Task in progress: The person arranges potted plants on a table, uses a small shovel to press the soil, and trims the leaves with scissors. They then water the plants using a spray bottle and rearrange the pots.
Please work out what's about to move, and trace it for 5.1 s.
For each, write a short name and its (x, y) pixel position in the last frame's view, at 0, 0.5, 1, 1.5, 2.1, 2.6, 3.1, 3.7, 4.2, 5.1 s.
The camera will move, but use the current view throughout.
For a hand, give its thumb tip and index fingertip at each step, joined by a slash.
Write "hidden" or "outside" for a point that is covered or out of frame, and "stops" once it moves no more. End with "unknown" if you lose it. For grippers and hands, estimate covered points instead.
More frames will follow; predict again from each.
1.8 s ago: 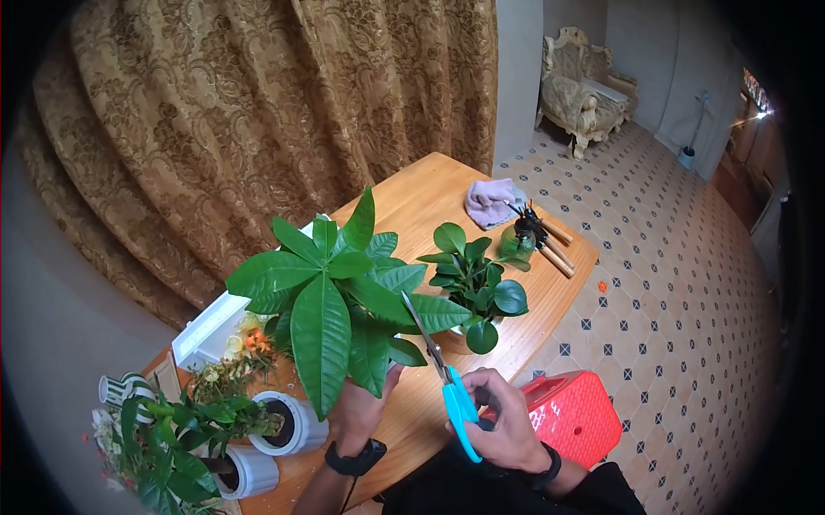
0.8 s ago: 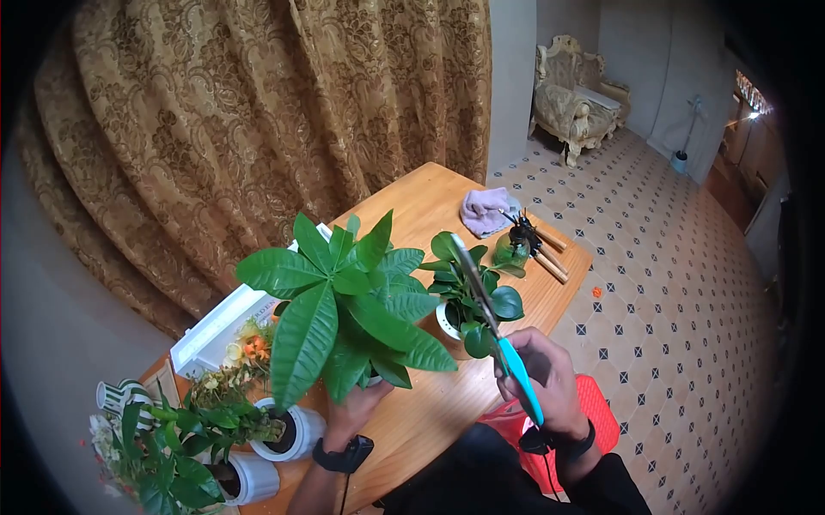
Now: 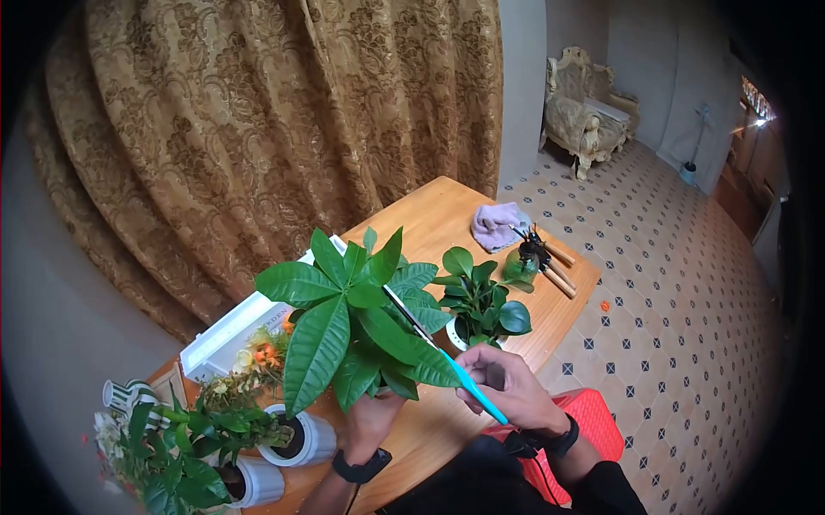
teal-handled scissors: (442, 353) (458, 343) (478, 324) (473, 319) (462, 324) (457, 320) (435, 322) (452, 296) (416, 277) (416, 275)
left hand: (416, 374)/(403, 354) (403, 372)/(391, 355) (400, 380)/(386, 358) (410, 385)/(387, 363) (411, 385)/(388, 362) (403, 381)/(380, 361) (405, 381)/(383, 358) (397, 383)/(384, 362) (395, 386)/(388, 374) (407, 382)/(394, 367)
right hand: (461, 387)/(453, 372) (472, 381)/(467, 364) (484, 376)/(490, 336) (480, 367)/(489, 328) (474, 368)/(483, 334) (471, 360)/(476, 331) (451, 359)/(457, 333) (465, 335)/(468, 313) (437, 312)/(438, 298) (440, 313)/(444, 300)

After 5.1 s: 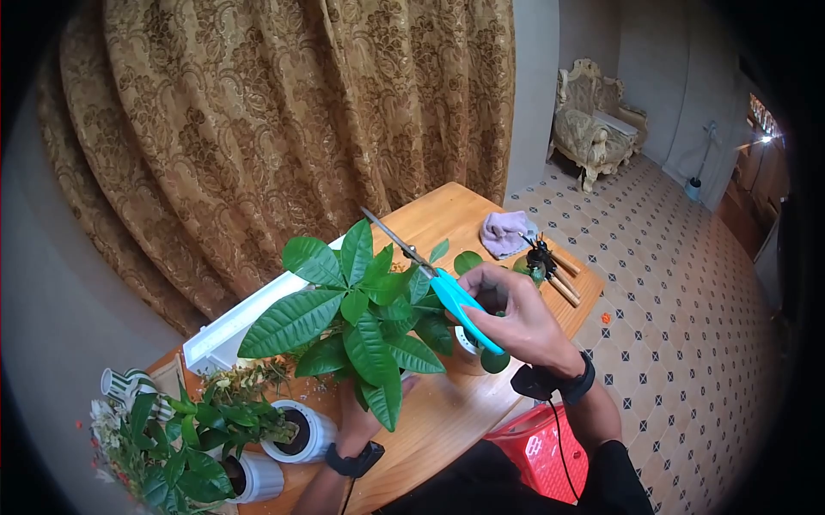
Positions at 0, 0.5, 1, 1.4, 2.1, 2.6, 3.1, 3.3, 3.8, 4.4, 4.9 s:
teal-handled scissors: (434, 276) (469, 273) (510, 330) (493, 343) (482, 355) (475, 349) (478, 355) (481, 359) (470, 369) stops
money tree in a white pot: (355, 319) (350, 320) (353, 322) (351, 322) (350, 322) (349, 322) (349, 323) (347, 322) (338, 322) stops
left hand: (416, 381)/(403, 366) (417, 377)/(404, 360) (421, 378)/(396, 350) (411, 379)/(390, 355) (410, 382)/(382, 353) (410, 380)/(377, 350) (410, 380)/(376, 350) (409, 380)/(370, 346) (394, 384)/(348, 349) (394, 386)/(341, 345) (391, 385)/(342, 349)
right hand: (456, 313)/(459, 301) (483, 313)/(486, 296) (514, 355)/(510, 348) (500, 364)/(485, 369) (489, 378)/(481, 378) (481, 372)/(473, 378) (483, 378)/(473, 382) (485, 381)/(476, 385) (478, 389)/(470, 396) stops

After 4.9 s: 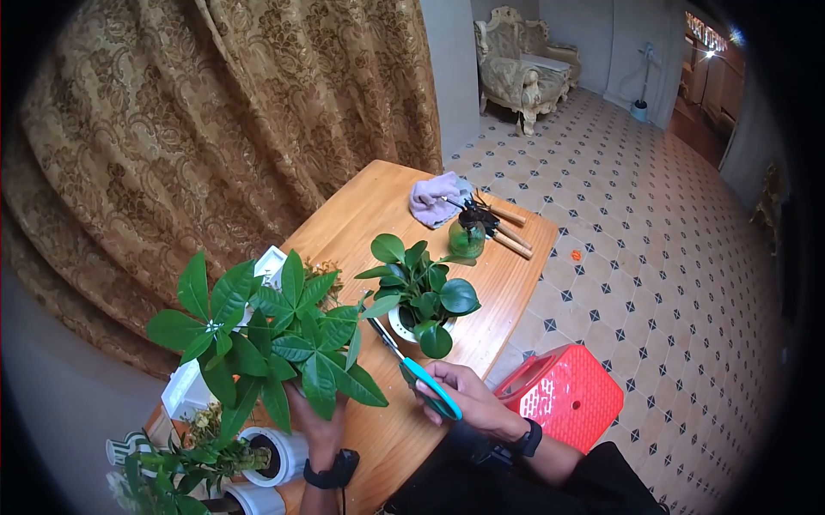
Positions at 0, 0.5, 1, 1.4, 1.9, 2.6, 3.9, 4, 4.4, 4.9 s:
teal-handled scissors: (406, 362) (432, 362) (448, 362) (447, 357) (414, 371) (420, 369) (408, 351) (408, 352) (406, 354) (418, 354)
left hand: (343, 391)/(284, 367) (339, 384)/(303, 370) (340, 377)/(316, 368) (343, 393)/(332, 379) (343, 393)/(335, 380) (338, 393)/(335, 384) (344, 399)/(335, 383) stops
right hand: (418, 384)/(414, 390) (441, 385)/(436, 388) (464, 384)/(445, 384) (460, 380)/(446, 379) (432, 400)/(424, 384) (436, 395)/(428, 382) (417, 377)/(414, 373) (417, 377)/(414, 374) (417, 380)/(413, 376) (425, 381)/(422, 378)

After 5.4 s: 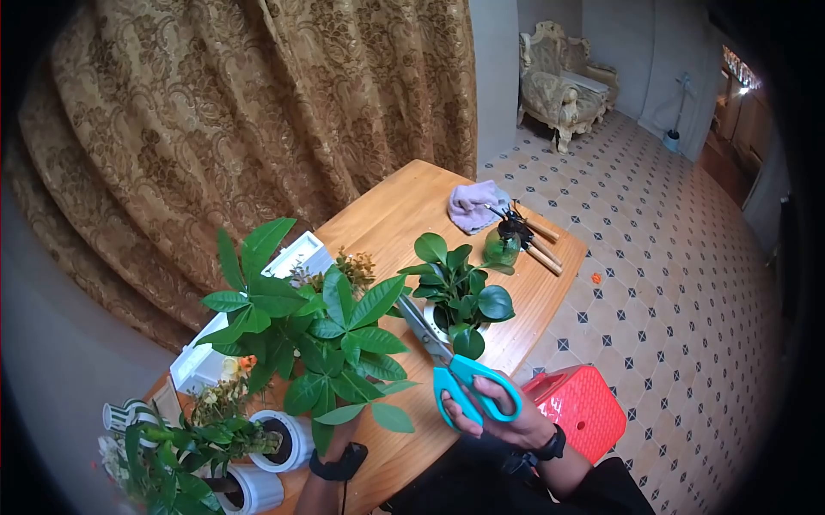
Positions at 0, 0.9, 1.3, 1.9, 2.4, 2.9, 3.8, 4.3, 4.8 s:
teal-handled scissors: (449, 362) (453, 345) (463, 341) (425, 353) (414, 353) (441, 344) (426, 358) (450, 346) (438, 353)
left hand: (369, 387)/(364, 368) (371, 383)/(367, 373) (373, 392)/(370, 388) (376, 383)/(365, 374) (357, 376)/(360, 362) (370, 375)/(369, 363) (382, 381)/(380, 372) (387, 376)/(377, 360) (380, 385)/(369, 368)
right hand: (477, 378)/(447, 392) (476, 363)/(448, 379) (478, 369)/(464, 368) (456, 364)/(429, 383) (440, 365)/(419, 383) (457, 369)/(444, 374) (443, 386)/(439, 374) (456, 378)/(457, 367) (448, 384)/(450, 369)

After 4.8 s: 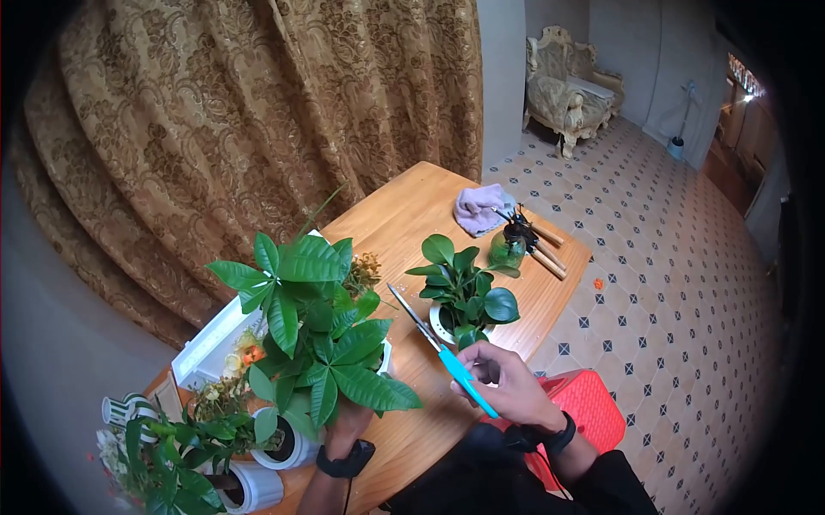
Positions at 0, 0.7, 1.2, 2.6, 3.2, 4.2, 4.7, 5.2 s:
teal-handled scissors: (445, 353) (425, 354) (435, 340) (408, 327) (409, 325) (422, 346) (470, 367) (444, 391)
left hand: (385, 384)/(374, 367) (394, 386)/(372, 366) (385, 387)/(375, 380) (397, 382)/(379, 362) stops
right hand: (454, 383)/(456, 369) (441, 385)/(450, 368) (447, 371)/(451, 354) (432, 371)/(452, 331) (433, 362)/(451, 331) (456, 383)/(468, 345) (483, 406)/(495, 372) (459, 424)/(468, 391)

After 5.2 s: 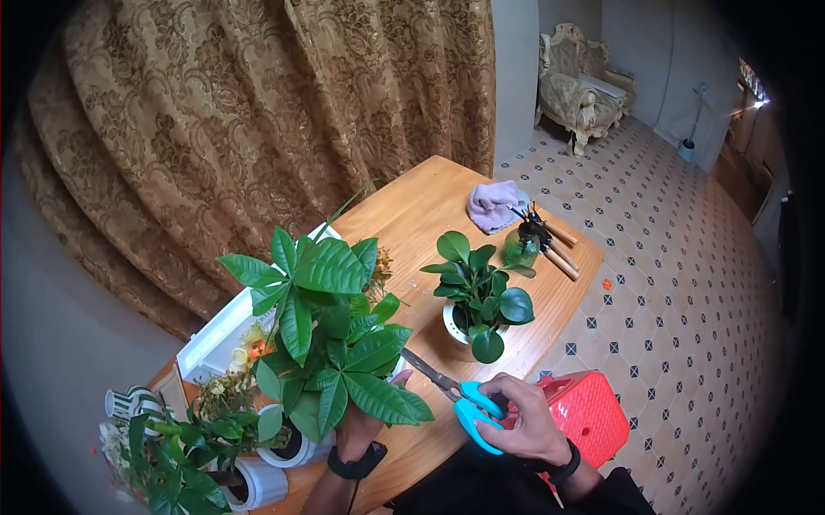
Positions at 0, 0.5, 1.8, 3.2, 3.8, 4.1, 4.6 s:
teal-handled scissors: (458, 393) (455, 393) (436, 292) (430, 252) (436, 250) (429, 243) (425, 252)
right hand: (471, 427)/(481, 393) (470, 426)/(481, 393) (456, 321)/(445, 324) (454, 289)/(443, 290) (458, 284)/(445, 287) (453, 273)/(441, 281) (452, 282)/(441, 288)

